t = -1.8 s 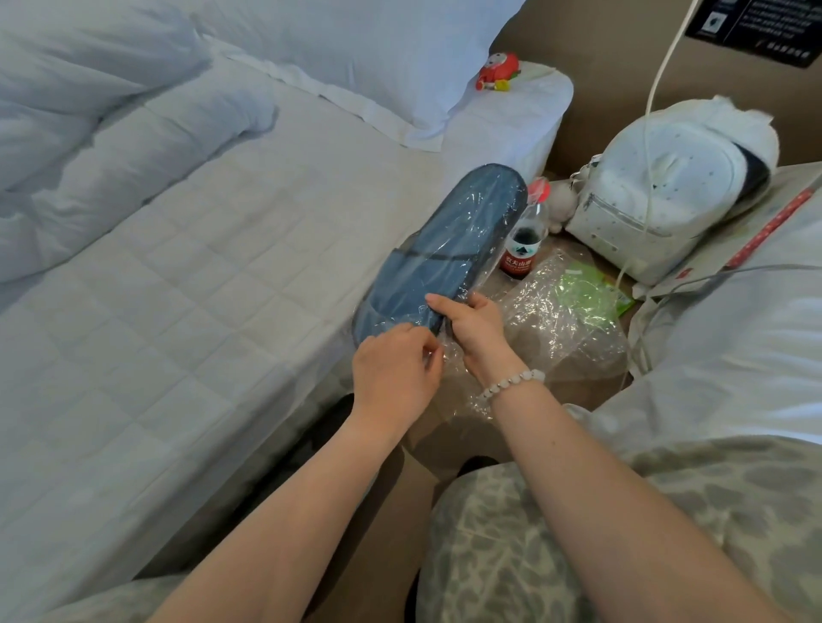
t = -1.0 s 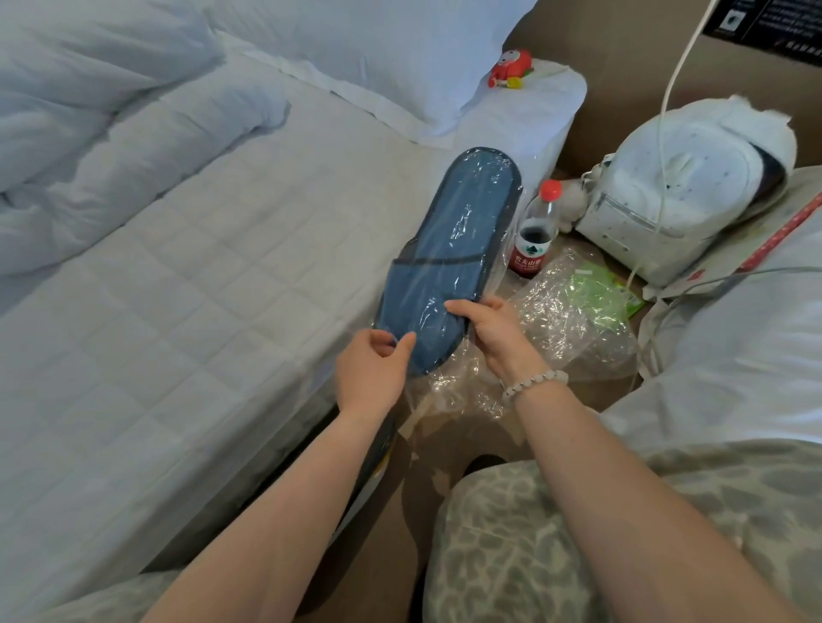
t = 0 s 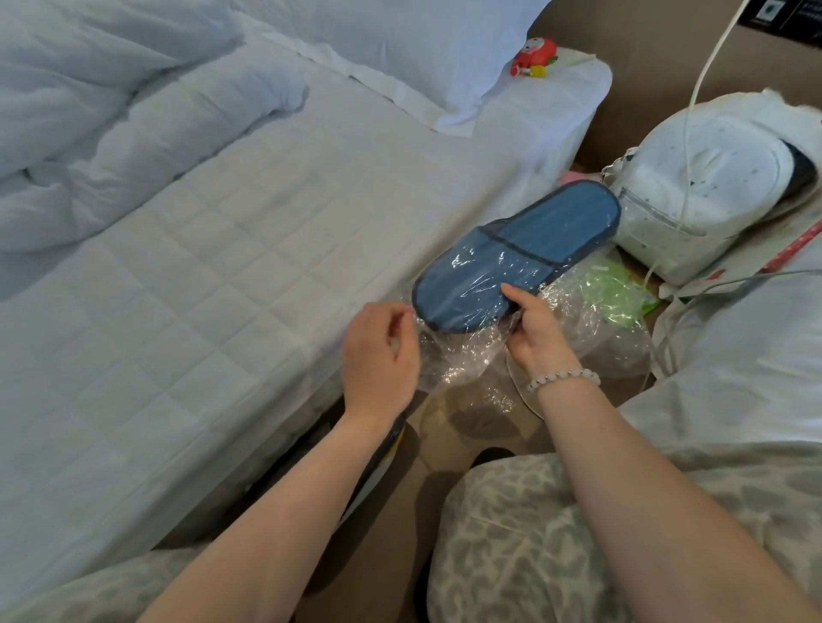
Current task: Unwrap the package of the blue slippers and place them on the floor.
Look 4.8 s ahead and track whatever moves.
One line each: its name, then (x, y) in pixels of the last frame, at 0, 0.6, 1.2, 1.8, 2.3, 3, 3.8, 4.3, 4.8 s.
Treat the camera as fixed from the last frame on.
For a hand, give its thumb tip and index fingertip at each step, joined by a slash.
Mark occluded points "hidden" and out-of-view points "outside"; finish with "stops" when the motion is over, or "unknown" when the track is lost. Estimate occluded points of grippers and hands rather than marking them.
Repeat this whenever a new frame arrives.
blue slipper with black trim: (516, 256) (481, 281) (479, 282) (482, 287) (480, 286) (470, 311) (460, 323) (443, 353) (437, 370)
clear plastic slipper bag: (503, 276) (471, 297) (471, 300) (476, 302) (475, 301) (510, 298) (505, 291) stops
left hand: (402, 308)/(413, 312) (415, 340)/(410, 337) (414, 343)/(401, 333) (411, 334)/(403, 321) (418, 333)/(412, 332) (404, 373)/(387, 346) (417, 364)/(405, 346) (420, 366)/(403, 357) (419, 362)/(396, 348)
right hand: (496, 289)/(495, 286) (477, 302)/(474, 300) (475, 308)/(467, 304) (479, 307)/(473, 304) (476, 309)/(469, 305) (528, 280)/(514, 283) (471, 326)/(469, 315) (470, 326)/(467, 316) (466, 330)/(461, 323)

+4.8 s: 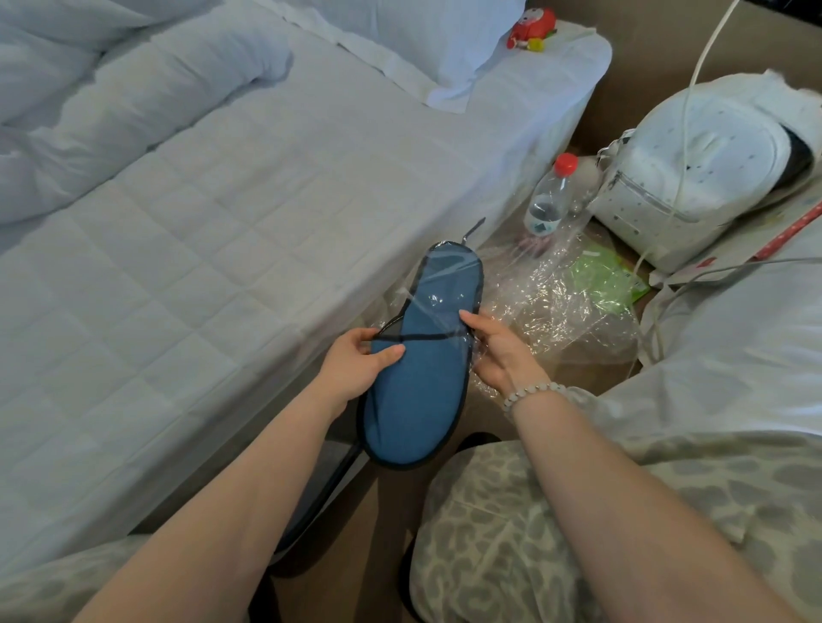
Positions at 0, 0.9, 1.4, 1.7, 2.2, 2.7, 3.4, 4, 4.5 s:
blue slipper with black trim: (424, 355) (412, 391) (368, 403) (368, 410) (370, 408) (353, 416) (321, 444) (313, 462) (355, 426)
clear plastic slipper bag: (495, 276) (531, 269) (573, 288) (577, 292) (583, 299) (573, 304) stops
left hand: (405, 346)/(383, 332) (393, 384)/(397, 370) (356, 390)/(343, 377) (358, 396)/(346, 383) (360, 394)/(353, 384) (332, 414)/(332, 402) (291, 461)/(259, 416) (288, 494)/(237, 459) (302, 444)/(304, 444)
right hand: (454, 315)/(449, 307) (510, 293)/(522, 287) (540, 314)/(547, 311) unknown

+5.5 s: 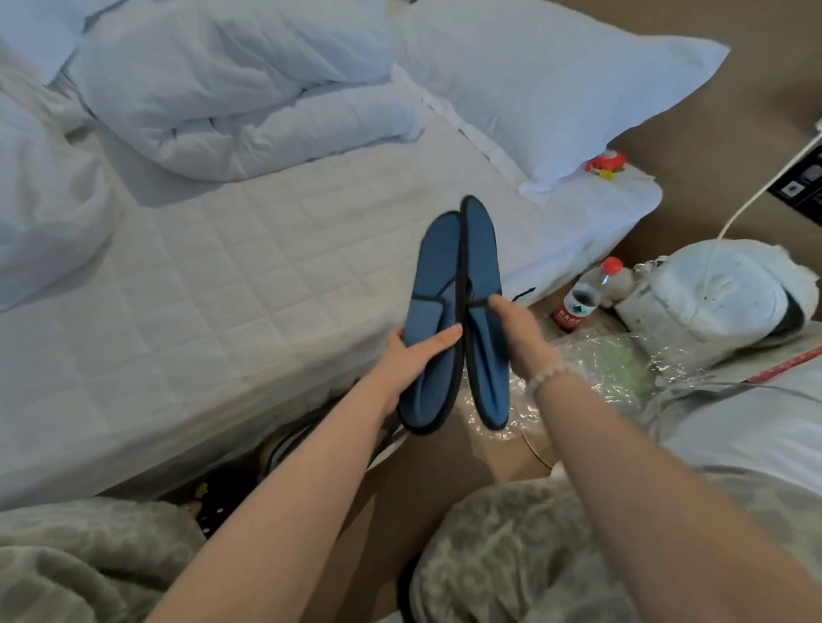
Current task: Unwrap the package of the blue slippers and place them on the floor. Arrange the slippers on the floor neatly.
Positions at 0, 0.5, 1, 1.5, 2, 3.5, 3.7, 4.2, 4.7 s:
blue slipper with black trim: (484, 312) (570, 258) (520, 355) (463, 398) (485, 396) (507, 396) (515, 390) stops
blue slipper with black trim: (433, 321) (510, 294) (478, 343) (439, 370) (461, 360) (473, 403) (478, 399) (475, 408) (478, 402)
clear plastic slipper bag: (597, 372) (597, 372) (597, 372) (593, 386) (695, 377) (617, 367) stops
left hand: (471, 327)/(426, 331) (514, 259)/(481, 290) (503, 363)/(462, 350) (463, 405)/(422, 393) (476, 404)/(446, 389) (467, 416)/(456, 414) (469, 412)/(460, 409) (465, 422)/(453, 418) (467, 416)/(455, 409)
right hand: (476, 299)/(472, 313) (564, 251)/(584, 245) (522, 348)/(516, 350) (502, 411)/(484, 375) (609, 376)/(614, 361) (503, 399)/(516, 397) (512, 395)/(527, 392) (519, 397)/(542, 384) (519, 393)/(542, 385)

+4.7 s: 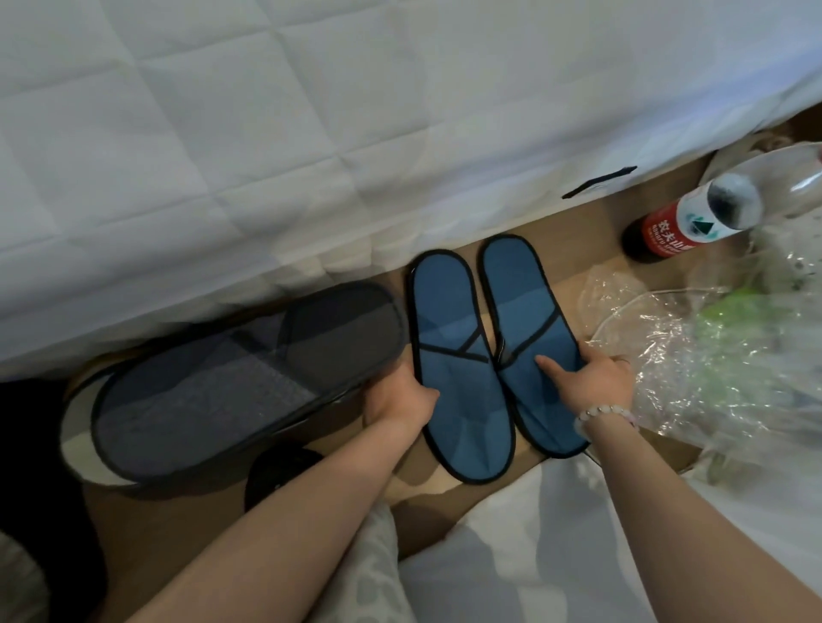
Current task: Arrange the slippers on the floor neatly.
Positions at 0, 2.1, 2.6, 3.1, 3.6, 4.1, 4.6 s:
gray slipper: (247, 383) (256, 391) (310, 378) (288, 386) (215, 447) (173, 516) outside
gray slipper: (80, 430) hidden hidden hidden (54, 527) hidden hidden
left hand: (436, 380)/(422, 362) (281, 376)/(290, 290) unknown
right hand: (536, 352)/(578, 340) (381, 377)/(423, 367) (346, 356)/(366, 362) (326, 354)/(362, 360) (288, 422)/(342, 435) (245, 511)/(269, 535) (179, 610)/(224, 616)

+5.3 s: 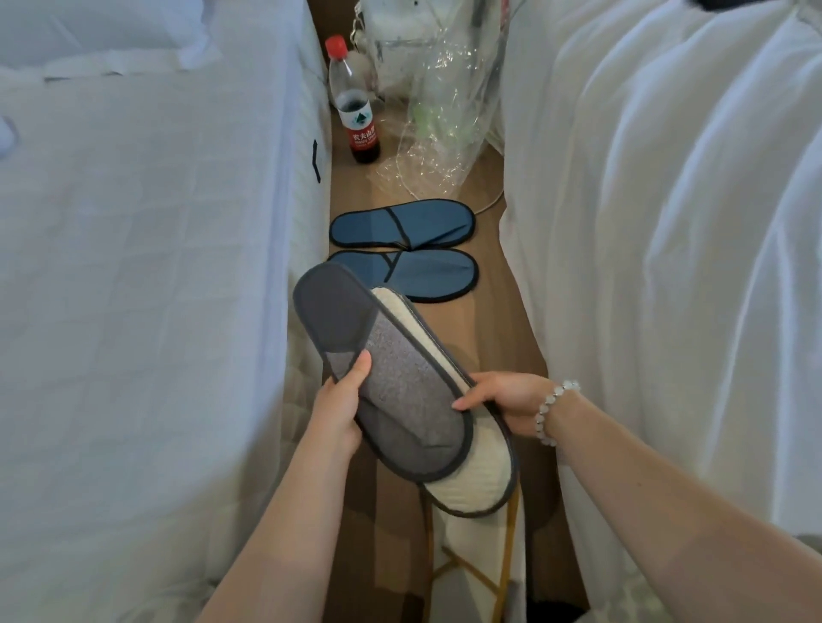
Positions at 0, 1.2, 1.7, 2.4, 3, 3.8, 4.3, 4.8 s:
gray slipper: (383, 372) (409, 315) (413, 307) (412, 318) stops
gray slipper: (465, 430) (428, 302) (450, 313) (407, 376) (408, 370) (354, 395) stops
cream slipper with yellow trim: (473, 572) (473, 572) (473, 572) (473, 572) (473, 572) (471, 546) (448, 465) (410, 438)
cream slipper with yellow trim: hidden (509, 464) (509, 464) (509, 464) (509, 464) (508, 548) (446, 501) (380, 450)
left hand: (371, 349)/(366, 355) (412, 332)/(404, 341) (401, 324)/(402, 352) (366, 396)/(345, 408) (365, 381)/(361, 409) (456, 499)/(429, 472) (402, 395)/(413, 382) (385, 387)/(398, 396)
right hand: (447, 412)/(425, 400) (476, 362)/(462, 335) (495, 373)/(489, 351) (436, 406)/(455, 355) (465, 388)/(480, 355) (475, 450)/(502, 445) (475, 338)/(477, 346) (427, 399)/(444, 402)

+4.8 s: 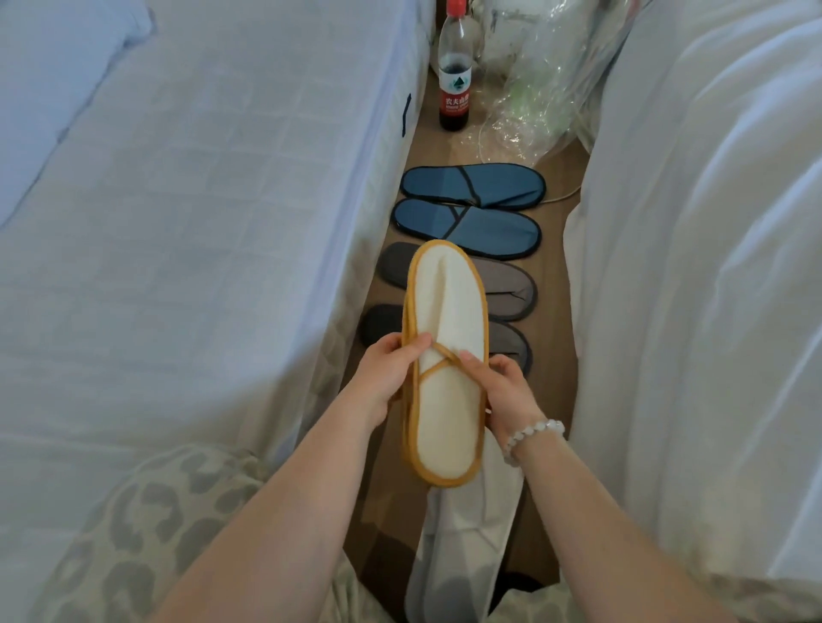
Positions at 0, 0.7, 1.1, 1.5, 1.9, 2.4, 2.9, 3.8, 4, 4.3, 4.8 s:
cream slipper with yellow trim: (448, 364) (469, 355) (493, 343) (500, 319) (563, 263) (559, 307) (552, 272) (451, 360) (455, 346) (480, 295) (566, 447)
cream slipper with yellow trim: (410, 379) (429, 356) (406, 328) (428, 296) (499, 246) (500, 288) (493, 244) (383, 339) (387, 326) (403, 263) (403, 465)
pair of white slippers: (462, 537) (462, 537) (462, 537) (462, 537) (462, 537) (493, 512) (420, 325) (239, 285) (236, 293) stops
left hand: (426, 327)/(434, 341) (445, 322)/(449, 349) (426, 346)/(438, 342) (449, 298)/(459, 302) (466, 382)/(424, 378) (489, 493)/(449, 457) (418, 294)/(391, 288) (199, 237)/(137, 226) (274, 198)/(221, 154) (420, 233)/(407, 235) (436, 485)/(409, 480)
right hand: (461, 351)/(473, 363) (473, 360)/(466, 360) (508, 344)/(507, 334) (497, 313)/(500, 316) (546, 266)/(557, 258) (544, 311)/(551, 306) (540, 274)/(545, 273) (441, 351)/(446, 328) (446, 339)/(447, 323) (472, 301)/(461, 297) (543, 457)/(532, 425)

